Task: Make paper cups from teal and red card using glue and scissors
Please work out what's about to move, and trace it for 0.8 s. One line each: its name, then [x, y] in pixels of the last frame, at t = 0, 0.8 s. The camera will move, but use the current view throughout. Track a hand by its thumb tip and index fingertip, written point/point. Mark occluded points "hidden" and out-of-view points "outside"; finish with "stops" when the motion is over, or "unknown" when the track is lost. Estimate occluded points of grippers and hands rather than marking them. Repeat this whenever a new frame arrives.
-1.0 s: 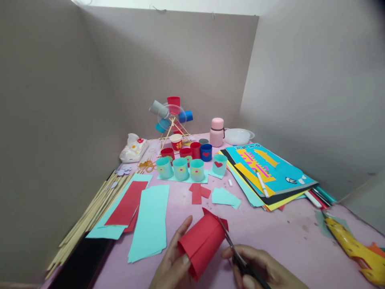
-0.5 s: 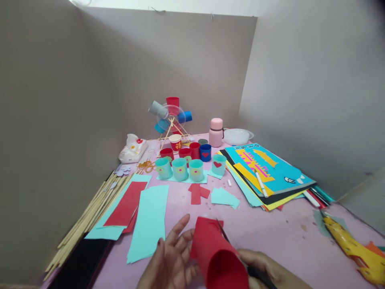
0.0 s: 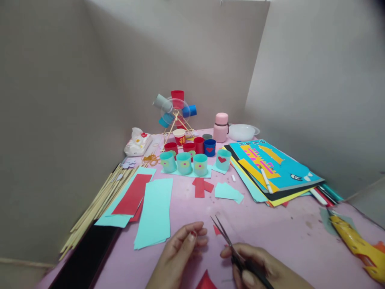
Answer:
red paper cup: [206, 282] outside
left hand: [193, 230]/[200, 228] [201, 277]/[201, 281]
right hand: [239, 270]/[220, 257] [234, 281]/[222, 247]

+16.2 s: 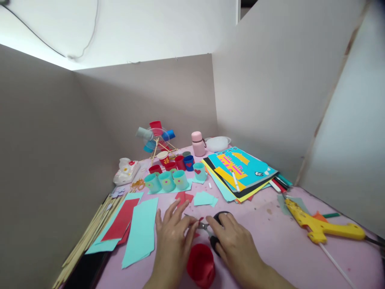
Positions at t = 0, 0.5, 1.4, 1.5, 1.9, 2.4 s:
red paper cup: [201, 265] [201, 265] [207, 276] [209, 277] [207, 242] [186, 248]
black-handled scissors: [211, 230] [213, 227] [217, 240] [220, 240] [234, 231] [223, 227]
curved red card offcut strip: [193, 226] [183, 231] [177, 230] [177, 230] [177, 230] hidden
left hand: [192, 222]/[197, 225] [179, 226]/[182, 222] [187, 244]/[192, 244] [184, 241]/[190, 238] [197, 256]/[179, 231] [181, 260]/[167, 221]
right hand: [224, 238]/[205, 219] [219, 236]/[207, 216] [216, 260]/[204, 244] [217, 255]/[207, 239] [226, 231]/[223, 218] [211, 237]/[212, 218]

